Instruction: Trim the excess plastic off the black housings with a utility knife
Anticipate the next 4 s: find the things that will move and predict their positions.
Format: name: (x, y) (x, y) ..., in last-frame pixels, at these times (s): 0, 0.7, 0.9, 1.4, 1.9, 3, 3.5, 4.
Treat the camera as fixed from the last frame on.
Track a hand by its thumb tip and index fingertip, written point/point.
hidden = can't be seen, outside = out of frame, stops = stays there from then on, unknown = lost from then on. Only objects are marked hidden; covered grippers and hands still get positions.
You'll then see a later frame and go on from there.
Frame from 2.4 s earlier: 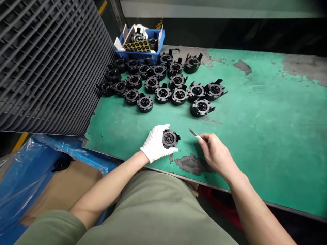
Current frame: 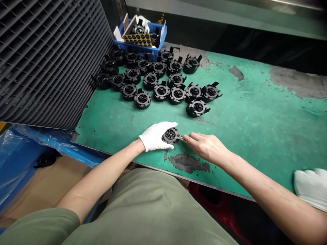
silver utility knife: (183, 139) (178, 143) (178, 142) (179, 141) (179, 142) (188, 145) (182, 146) (181, 146)
left hand: (173, 149)/(176, 125) (174, 150)/(169, 129) (174, 149)/(168, 129) (173, 148)/(168, 128) (173, 148)/(168, 127) (165, 150)/(178, 127) (168, 152)/(177, 128) (168, 152)/(177, 129)
right hand: (190, 140)/(185, 138) (189, 150)/(180, 141) (189, 151)/(180, 142) (188, 149)/(182, 146) (187, 151)/(182, 141) (189, 150)/(186, 143) (189, 152)/(185, 152) (192, 152)/(184, 149)

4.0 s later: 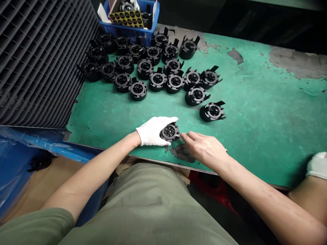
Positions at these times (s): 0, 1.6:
black round plastic housing: (170, 132) (203, 167)
silver utility knife: (182, 136) (207, 127)
left hand: (169, 143)/(177, 119) (223, 192)/(228, 158)
right hand: (193, 141)/(184, 139) (218, 138)/(180, 144)

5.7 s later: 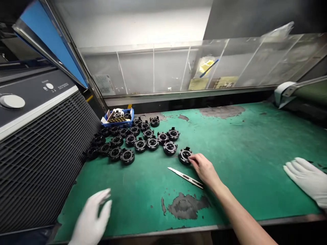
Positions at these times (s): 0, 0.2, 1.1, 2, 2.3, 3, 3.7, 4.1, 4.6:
black round plastic housing: (185, 157) (182, 155) (154, 183) (157, 198) (157, 198) (157, 198) (156, 194) (155, 196) (156, 197)
silver utility knife: (186, 178) (186, 178) (175, 178) (163, 194) (162, 194) (162, 194) (167, 188) (162, 191) (161, 192)
right hand: (191, 159)/(189, 160) (184, 164)/(183, 165) (178, 182)/(178, 178) (173, 200)/(169, 193) (173, 199)/(168, 194) (177, 199)/(168, 194) (175, 197)/(169, 189) (174, 193)/(167, 188) (177, 194)/(168, 190)

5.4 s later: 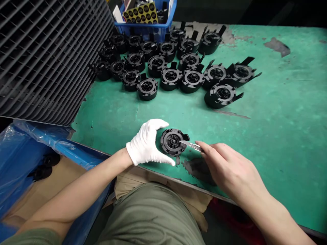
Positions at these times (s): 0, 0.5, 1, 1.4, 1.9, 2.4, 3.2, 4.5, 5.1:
silver utility knife: (192, 145) (186, 143) (183, 148) (187, 142) (184, 142) (190, 144) (183, 143) (183, 142) (188, 143)
left hand: (175, 167)/(167, 127) (179, 161)/(175, 134) (181, 160)/(174, 136) (179, 163)/(166, 132) (180, 162)/(166, 134) (175, 164)/(156, 134) (178, 166)/(165, 137) (176, 164)/(165, 136) (175, 159)/(168, 130)
right hand: (205, 155)/(198, 144) (203, 150)/(193, 141) (204, 154)/(193, 146) (202, 148)/(193, 139) (207, 149)/(192, 141) (203, 150)/(196, 140) (194, 150)/(187, 141) (200, 145)/(190, 139) (201, 150)/(194, 140)

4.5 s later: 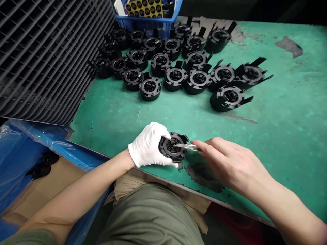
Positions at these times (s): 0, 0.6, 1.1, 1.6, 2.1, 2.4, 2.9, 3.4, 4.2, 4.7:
black round plastic housing: (173, 147) (173, 144) (181, 147) (176, 139) (177, 143) (178, 147) stops
silver utility knife: (187, 146) (192, 148) (199, 139) (202, 149) (188, 138) (185, 136) (187, 139) (186, 139) (186, 139) (182, 138)
left hand: (179, 170)/(168, 140) (178, 164)/(171, 133) (181, 172)/(178, 131) (180, 167)/(177, 122) (180, 164)/(179, 126) (181, 168)/(181, 129) (183, 167)/(181, 134) (184, 168)/(180, 135) (184, 169)/(181, 135) (184, 169)/(180, 138)
right hand: (205, 151)/(195, 144) (206, 155)/(199, 145) (205, 148)/(198, 136) (208, 157)/(199, 148) (198, 142)/(192, 134) (196, 137)/(189, 132) (196, 140)/(192, 137) (196, 139)/(191, 137) (197, 139)/(191, 137) (200, 134)/(189, 138)

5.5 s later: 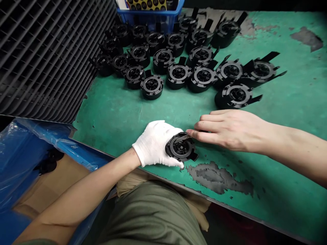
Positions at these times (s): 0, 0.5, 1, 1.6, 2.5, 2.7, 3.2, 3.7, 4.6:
black round plastic housing: (181, 147) (180, 146) (180, 148) (177, 153) stops
silver utility knife: (184, 137) (189, 134) (203, 162) (193, 152) (189, 150) stops
left hand: (185, 170)/(182, 137) (185, 170)/(181, 134) (187, 173)/(178, 132) (182, 181)/(174, 143) (187, 180)/(181, 143) (188, 182)/(181, 144) (186, 180)/(181, 143) stops
right hand: (203, 131)/(191, 138) (204, 131)/(194, 131) (209, 170)/(206, 158) (202, 165)/(200, 153) (205, 158)/(197, 151) (208, 158)/(199, 153) (207, 159)/(199, 150) (215, 159)/(196, 151) (214, 157)/(199, 149)

